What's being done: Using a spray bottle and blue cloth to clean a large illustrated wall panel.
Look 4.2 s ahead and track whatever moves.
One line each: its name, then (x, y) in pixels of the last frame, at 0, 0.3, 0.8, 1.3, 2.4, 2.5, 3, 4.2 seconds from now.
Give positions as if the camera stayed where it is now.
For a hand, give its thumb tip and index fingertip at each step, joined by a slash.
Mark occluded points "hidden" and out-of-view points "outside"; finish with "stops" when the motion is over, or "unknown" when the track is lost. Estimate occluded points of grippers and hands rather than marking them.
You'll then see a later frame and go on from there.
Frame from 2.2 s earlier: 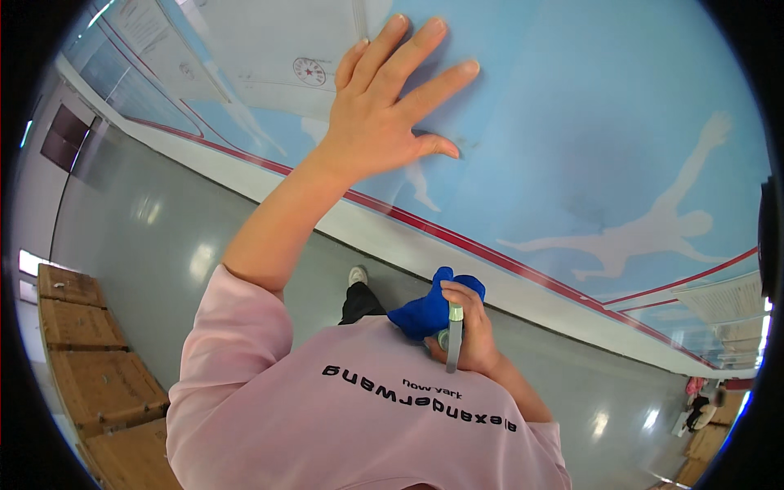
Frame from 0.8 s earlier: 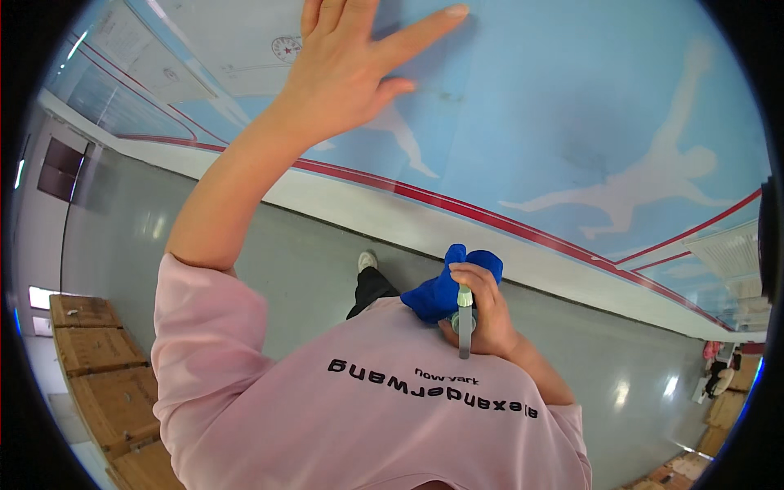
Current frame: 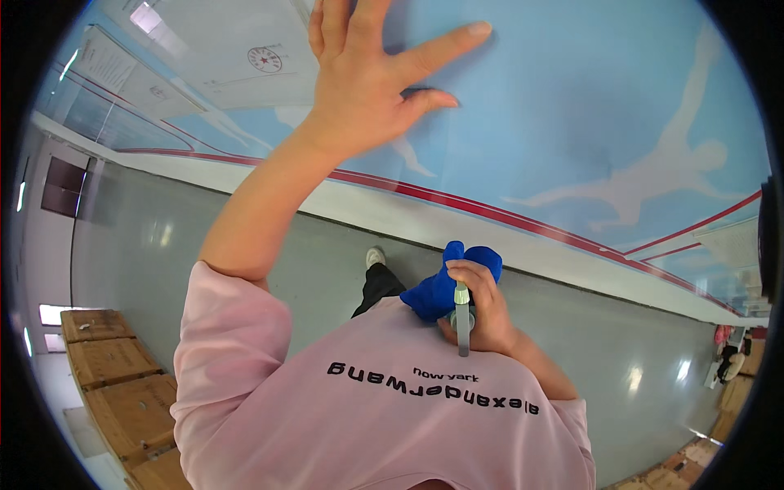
blue cloth: (441, 287) (448, 293) (447, 284) (449, 290) (421, 270) (403, 256) (444, 272) (455, 283)
teal spray bottle: (462, 320) (467, 327) (465, 319) (469, 324) (454, 280) (442, 262) (472, 291) (482, 305)
left hand: (458, 95)/(468, 37) (427, 91)/(435, 32) (446, 108)/(447, 12) (411, 87)/(435, 41) outside outside (439, 122)/(423, 17) (412, 112)/(425, 27)
right hand: (443, 320)/(453, 274) (448, 326)/(460, 283) (447, 320)/(459, 271) (450, 325)/(463, 280) (437, 290)/(444, 227) (419, 270)/(423, 204) (451, 296)/(468, 244) (461, 307)/(485, 259)

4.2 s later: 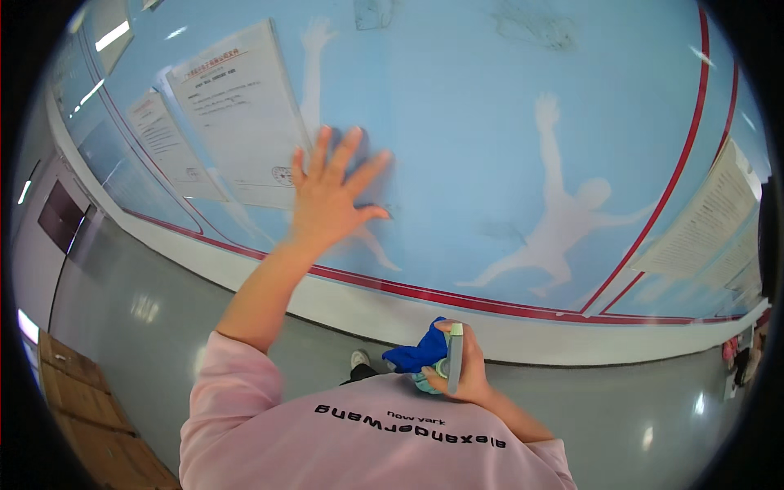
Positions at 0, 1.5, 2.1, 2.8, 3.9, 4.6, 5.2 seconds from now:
blue cloth: (419, 350) (379, 327) (402, 320) (357, 202) (541, 118) (492, 234) (415, 289)
teal spray bottle: (443, 366) (402, 327) (425, 336) (473, 361) (524, 387) (514, 386) (476, 376)
left hand: (380, 220)/(386, 160) (373, 341)/(365, 305) (397, 343)/(399, 317) (384, 238)/(364, 209) (522, 140)/(541, 130) (466, 247)/(478, 243) (408, 299)/(409, 297)
right hand: (427, 370)/(441, 328) (386, 326)/(390, 288) (411, 336)/(421, 295) (460, 365)/(473, 325) (514, 390)/(539, 353) (504, 390)/(525, 351) (464, 381)/(478, 338)

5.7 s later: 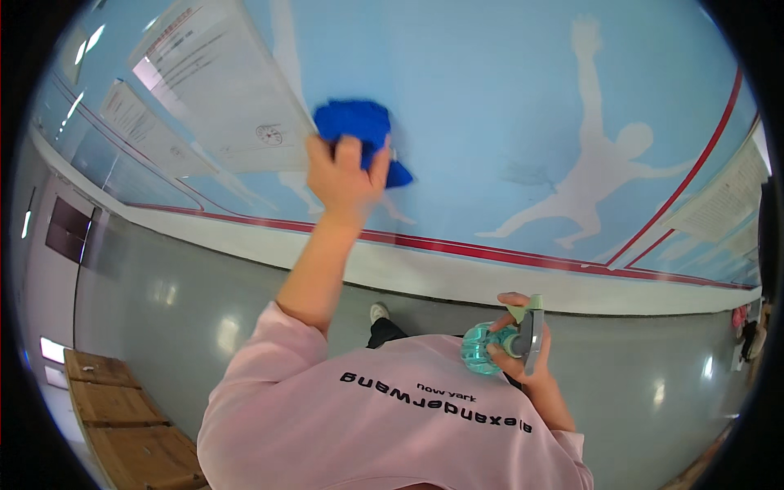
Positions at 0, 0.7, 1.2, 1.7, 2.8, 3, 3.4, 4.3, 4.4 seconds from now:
blue cloth: (359, 132) (349, 63) (472, 164) (514, 248) (575, 296) (704, 73) (637, 220) (653, 11) (560, 166)
teal spray bottle: (502, 344) (515, 343) (526, 343) (534, 352) (568, 390) (567, 379) (565, 381) (584, 377) (579, 372)
left hand: (387, 147)/(365, 138) (371, 82)/(343, 63) (451, 184)/(460, 178) (519, 266)/(534, 244) (565, 268)/(569, 249) (677, 76)/(682, 63) (605, 264)/(628, 235) (634, 81)/(659, 54) (534, 200)/(550, 192)
right hand: (491, 350)/(506, 304) (502, 348)/(521, 303) (513, 345)/(533, 302) (518, 355)/(544, 314) (557, 387)/(594, 359) (557, 378)/(592, 347) (555, 380)/(589, 351) (575, 378)/(608, 336) (568, 374)/(600, 328)

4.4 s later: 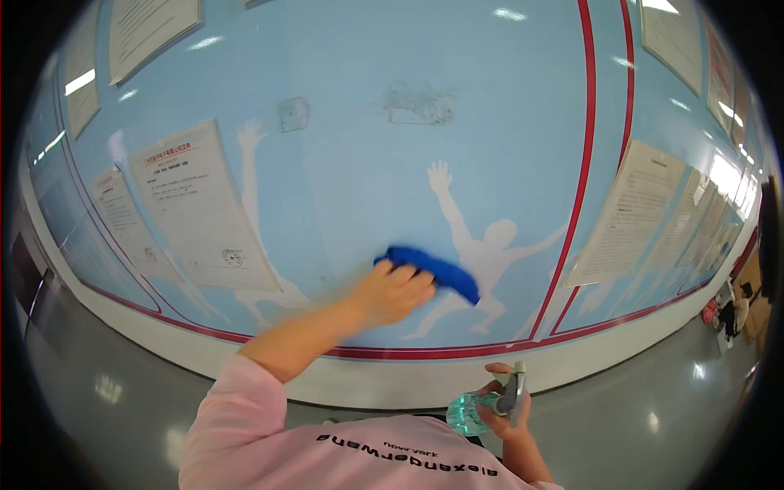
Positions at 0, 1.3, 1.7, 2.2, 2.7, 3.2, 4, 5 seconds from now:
blue cloth: (429, 269) (362, 418) (356, 429) (342, 425) (328, 410) (314, 377) (313, 383) (319, 379)
teal spray bottle: (488, 407) (366, 375) (379, 400) (371, 400) (356, 381) (370, 389) (371, 395) (376, 392)
left hand: (415, 294)/(424, 287) (391, 390)/(374, 337) (382, 410)/(384, 370) (383, 410)/(384, 365) (360, 390)/(360, 347) (380, 396)/(379, 356) (383, 403)/(380, 361) (387, 400)/(385, 361)
right hand: (478, 410)/(495, 371) (367, 385)/(369, 338) (387, 383)/(376, 336) (391, 148)/(379, 72) (411, 121)/(385, 70) (386, 133)/(371, 81) (392, 121)/(371, 78) (400, 114)/(375, 83)

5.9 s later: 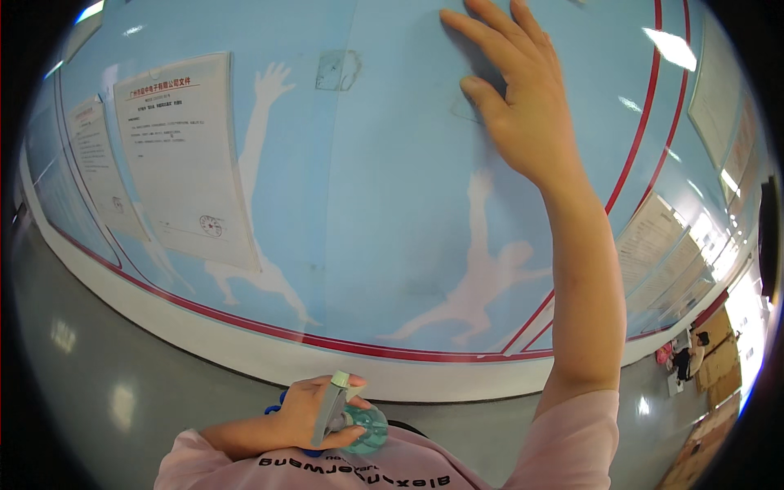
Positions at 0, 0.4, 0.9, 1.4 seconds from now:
blue cloth: (278, 405) (255, 410) (229, 391) (192, 402)
teal spray bottle: (348, 419) (328, 425) (293, 423) (246, 430)
left hand: (359, 431)/(359, 385) (341, 438)/(340, 391) (297, 438)/(309, 389) (248, 442)/(258, 397)
right hand: (476, 80)/(464, 25) (475, 69)/(518, 123) (471, 84)/(526, 119) (497, 102)/(528, 126)

